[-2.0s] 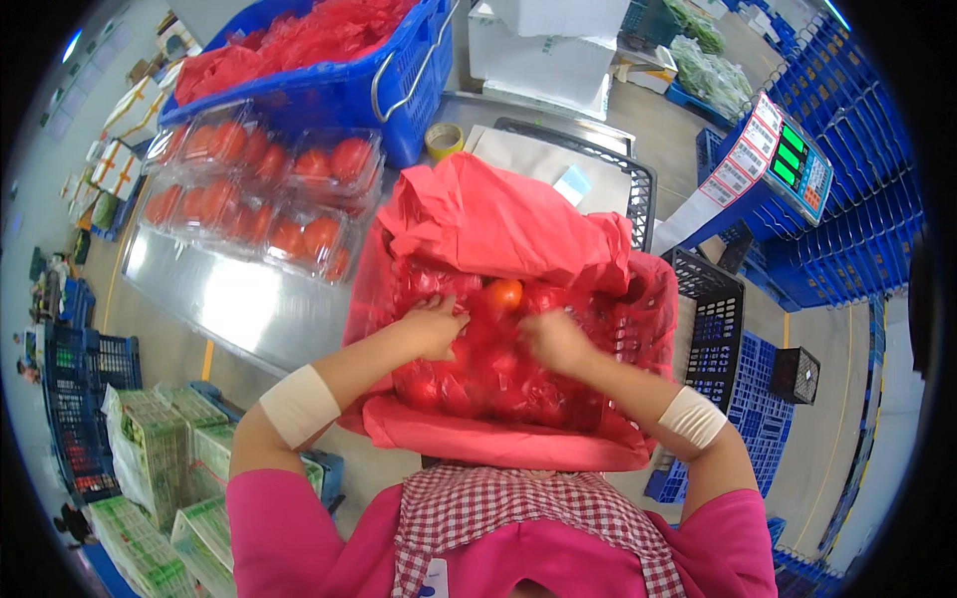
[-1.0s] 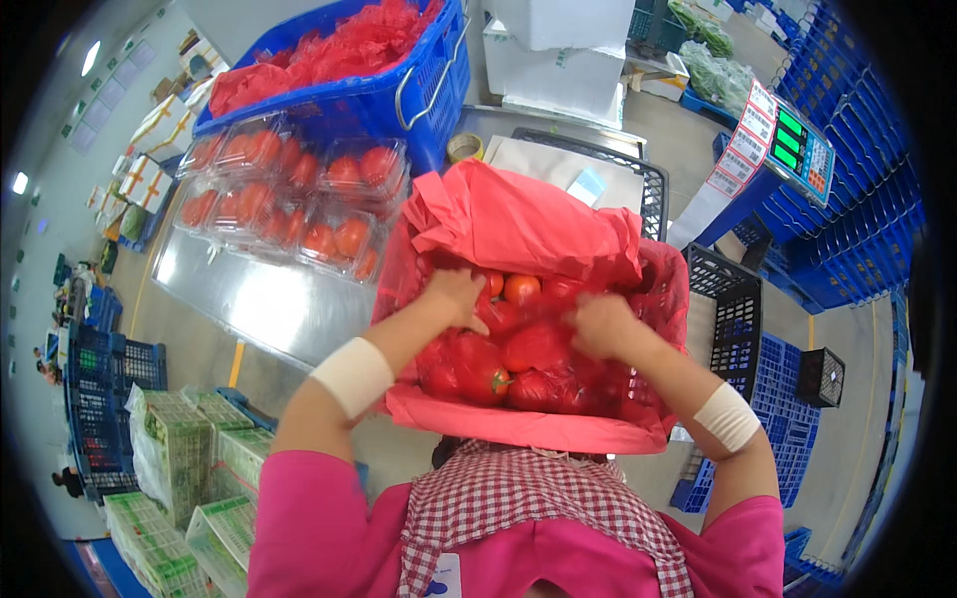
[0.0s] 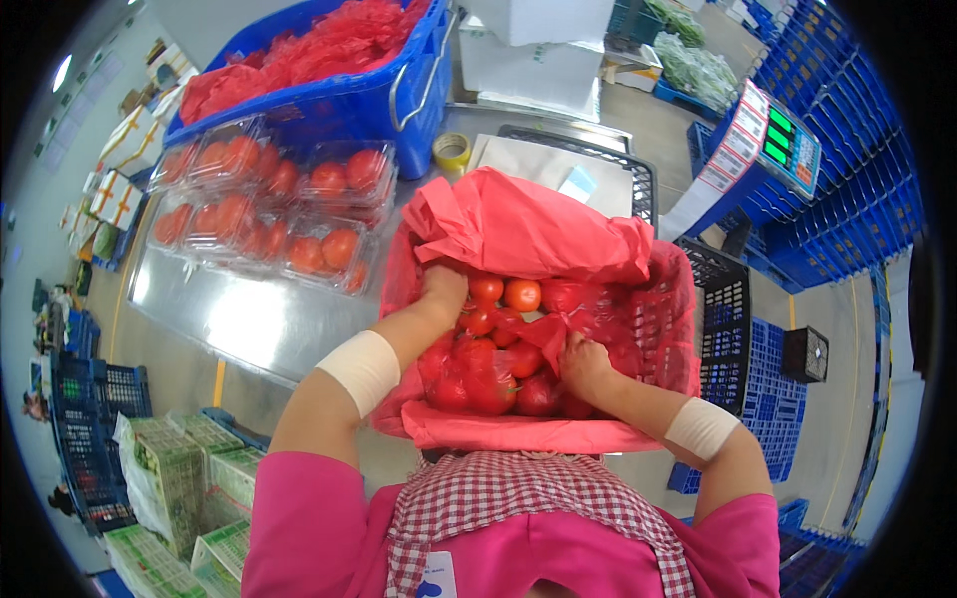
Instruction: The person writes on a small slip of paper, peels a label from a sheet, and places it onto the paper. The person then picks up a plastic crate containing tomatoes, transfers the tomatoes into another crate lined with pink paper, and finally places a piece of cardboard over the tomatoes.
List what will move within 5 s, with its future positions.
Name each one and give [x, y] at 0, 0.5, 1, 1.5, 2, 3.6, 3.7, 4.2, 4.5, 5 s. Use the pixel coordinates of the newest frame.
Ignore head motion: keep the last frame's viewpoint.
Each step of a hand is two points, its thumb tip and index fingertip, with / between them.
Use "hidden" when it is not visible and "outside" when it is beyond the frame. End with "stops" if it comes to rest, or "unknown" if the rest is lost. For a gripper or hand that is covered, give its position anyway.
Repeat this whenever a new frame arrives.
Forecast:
thin red plastic wrapping: [526, 341] [549, 326] [518, 354] [583, 341] [577, 339] [549, 355] [562, 337] [482, 281] [506, 332] [539, 335]
left hand: [446, 319]/[449, 282] [486, 306]/[487, 291] [471, 351]/[466, 354] [477, 397]/[485, 381] [470, 305]/[445, 278] [545, 331]/[548, 294] [584, 328]/[579, 279] [473, 269]/[474, 256] [513, 329]/[514, 311] [545, 325]/[560, 285]
right hand: [563, 384]/[575, 365] [604, 276]/[596, 255] [551, 352]/[531, 336] [581, 381]/[589, 358] [597, 290]/[595, 288] [598, 321]/[582, 311] [553, 280]/[539, 261] [599, 338]/[598, 337] [604, 312]/[601, 303] [561, 279]/[556, 275]

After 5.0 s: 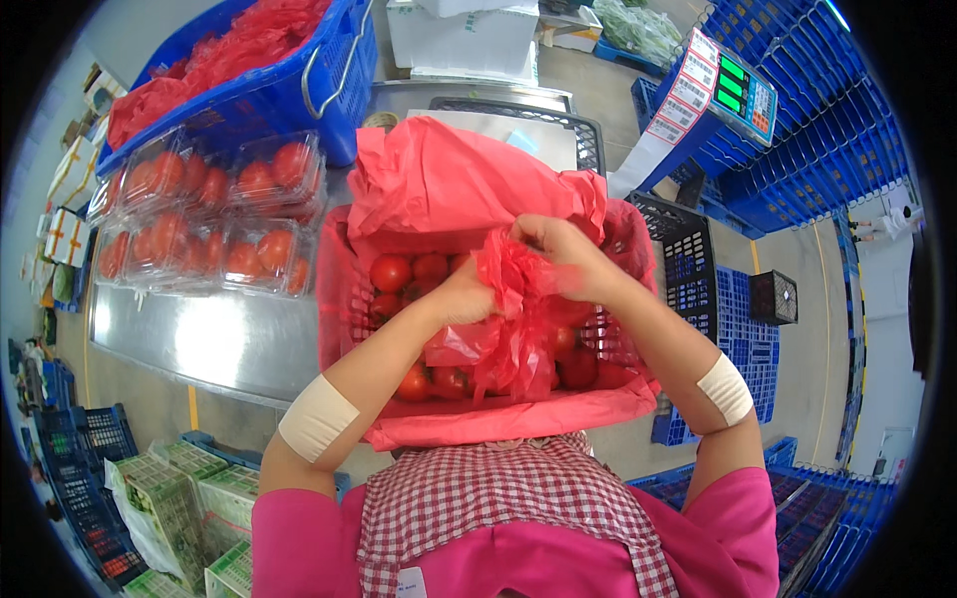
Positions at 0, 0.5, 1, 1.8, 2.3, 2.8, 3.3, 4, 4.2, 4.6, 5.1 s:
thin red plastic wrapping: [505, 314] [384, 331] [393, 308] [376, 320] [370, 336] [279, 336] [173, 323] [272, 28] [248, 35] stops
pair of red tomatoes: hidden hidden hidden hidden hidden hidden hidden hidden hidden [482, 326] [510, 316]
left hand: [510, 303]/[523, 259] [365, 316]/[369, 276] [381, 296]/[381, 254] [346, 327]/[352, 277] [342, 339]/[344, 292] [221, 351]/[221, 293] [131, 320]/[135, 287] [225, 47]/[229, 30] [206, 17]/[205, 2] [449, 331]/[459, 290] [453, 330]/[458, 283]
right hand: [524, 253]/[518, 249] [550, 367]/[541, 359] [578, 295]/[580, 296] [570, 345]/[567, 317] [548, 354]/[557, 316] [521, 334]/[557, 297] [196, 41]/[230, 6] [602, 376]/[601, 365] [538, 373]/[538, 327] [486, 367]/[487, 314] [502, 353]/[484, 315]

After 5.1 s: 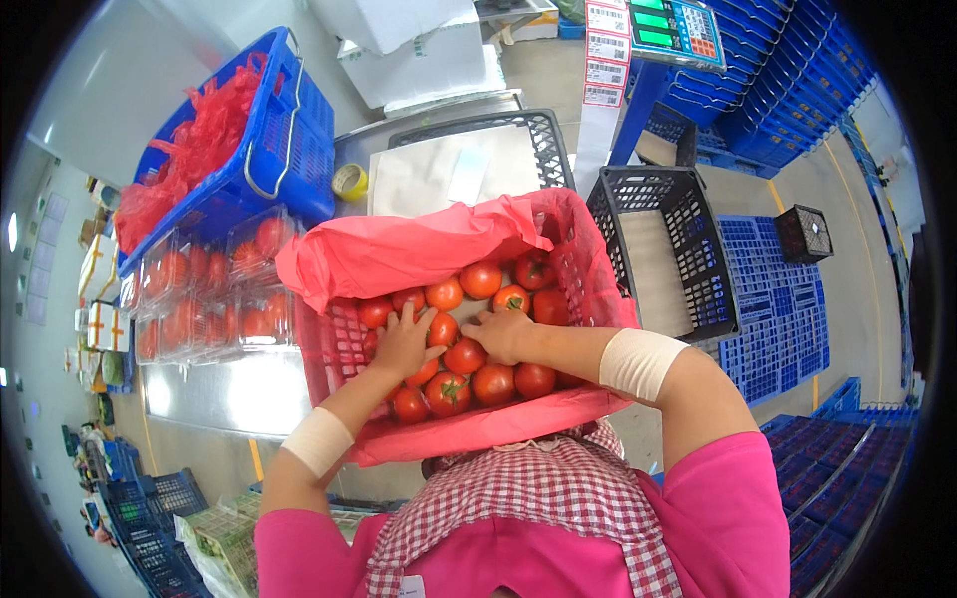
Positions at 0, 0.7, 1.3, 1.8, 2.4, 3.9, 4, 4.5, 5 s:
pair of red tomatoes: [490, 329] [520, 310] [637, 312] [639, 276] [639, 276] [639, 276] [639, 276] hidden hidden
pair of red tomatoes: [431, 347] [426, 334] [466, 356] [690, 252] [661, 267] hidden hidden hidden hidden
pair of red tomatoes: [471, 389] [471, 389] [471, 389] [477, 390] [485, 391] [674, 296] [663, 296] hidden hidden
pair of red tomatoes: hidden hidden hidden [410, 387] [410, 387] [422, 366] [424, 359] [433, 364] [402, 356]
left hand: [439, 355]/[433, 310] [444, 356]/[447, 315] [411, 315]/[463, 316] [706, 243]/[683, 208] [498, 414]/[485, 367] [449, 410]/[440, 360] [450, 399]/[441, 354] [426, 362]/[452, 349] [323, 348]/[407, 329]
right hand: [489, 366]/[466, 334] [491, 316]/[497, 276] [634, 296]/[642, 301] [712, 235]/[677, 225] [635, 242]/[620, 223] [691, 287]/[683, 297] [692, 265]/[688, 265] [537, 333]/[503, 313] [542, 332]/[503, 302]

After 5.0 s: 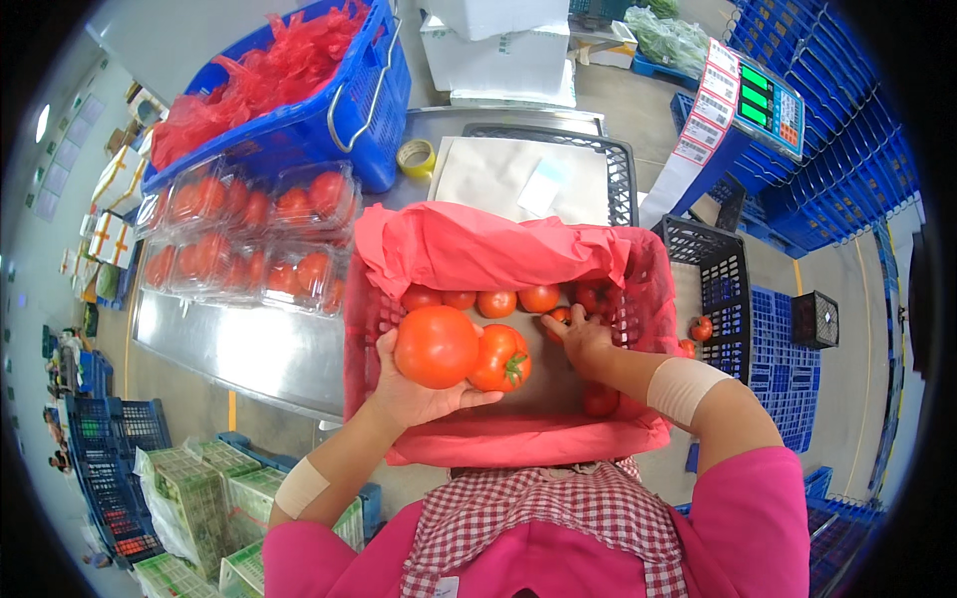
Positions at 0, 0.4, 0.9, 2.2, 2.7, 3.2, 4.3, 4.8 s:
pair of red tomatoes: [461, 351] [433, 361] [730, 304] hidden hidden hidden hidden hidden
pair of red tomatoes: [571, 321] [593, 321] [722, 351] hidden hidden hidden hidden hidden
red tomato: [595, 296] hidden hidden [578, 294] [683, 303] [766, 294] hidden hidden
pair of red tomatoes: [517, 300] [517, 300] [517, 300] [531, 306] [530, 315] [747, 284] hidden hidden
pair of red tomatoes: hidden hidden hidden hidden hidden hidden [440, 303] [488, 315]
left hand: [385, 325]/[477, 326] [342, 354]/[445, 332] [761, 294]/[742, 281] [552, 322]/[531, 281] [526, 337]/[526, 292] [740, 296]/[713, 259] [433, 305]/[432, 279] [443, 337]/[447, 301]
right hand: [577, 356]/[547, 317] [607, 328]/[582, 261] [735, 314]/[715, 299] [576, 307]/[566, 290] [692, 314]/[645, 291] [763, 317]/[727, 272] [567, 391]/[519, 355] [489, 326]/[478, 295]

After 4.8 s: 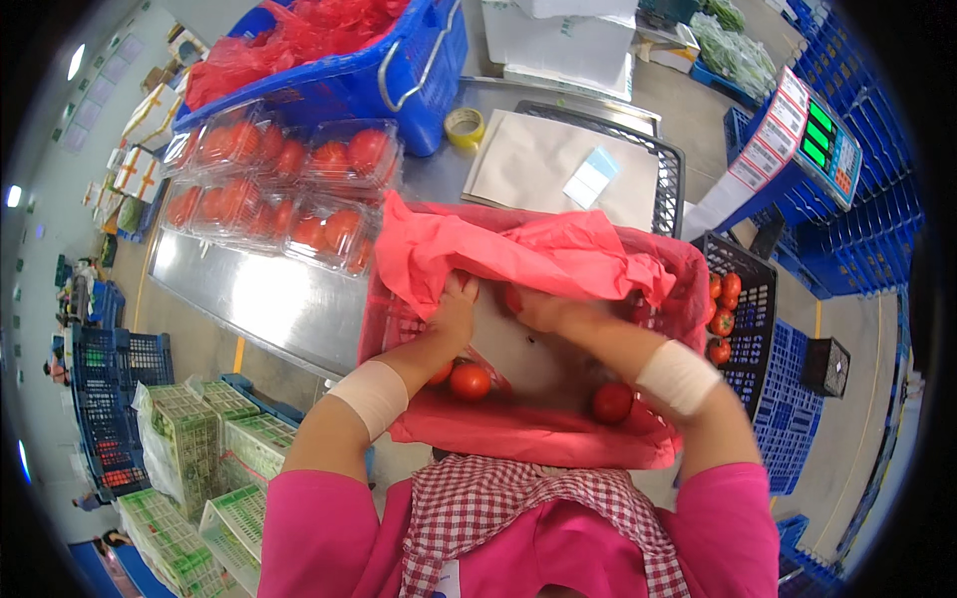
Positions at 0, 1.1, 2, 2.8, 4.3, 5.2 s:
pink paper liner: [516, 257] [516, 257] [516, 257] [516, 257] [524, 350] [554, 321]
pair of red tomatoes: [511, 299] [726, 360] hidden hidden hidden hidden
red tomato: [612, 401] hidden [588, 375] [717, 383] hidden hidden
pair of red tomatoes: [455, 375] [537, 371] [526, 365] [577, 376] hidden hidden
left hand: [461, 313]/[471, 278] [506, 379]/[493, 380] [525, 374]/[522, 359] [558, 369]/[564, 334] [426, 448]/[424, 410] [415, 265]/[387, 227]
right hand: [510, 310]/[504, 276] [749, 352]/[727, 332] [592, 415]/[578, 400] [711, 391]/[723, 363] [605, 470]/[621, 454] [631, 249]/[641, 239]

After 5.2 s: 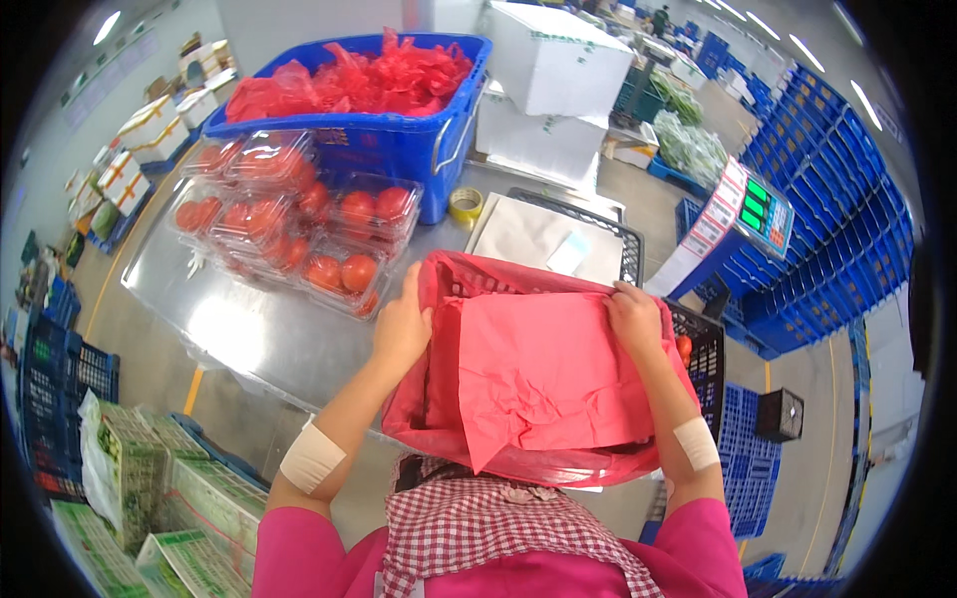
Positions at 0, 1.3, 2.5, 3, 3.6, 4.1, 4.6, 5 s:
pink paper liner: [538, 371] [534, 382] [498, 218] [444, 71] [412, 77] stops
black plastic crate with stained cardboard base: [541, 371] [541, 371] [541, 371] [534, 377] [515, 383] [567, 412] [696, 528] [696, 553]
left hand: [431, 309]/[410, 272] [552, 354]/[538, 354] [477, 267]/[445, 184] [421, 92]/[425, 55] [411, 91]/[417, 81] [440, 403]/[453, 364] [648, 539]/[662, 492] [705, 510]/[702, 507]
right hand: [607, 305]/[614, 297] [521, 416]/[544, 336] [466, 262]/[452, 228] [643, 329]/[653, 304] [636, 419]/[638, 393] [682, 506]/[698, 460] outside/[766, 596] outside

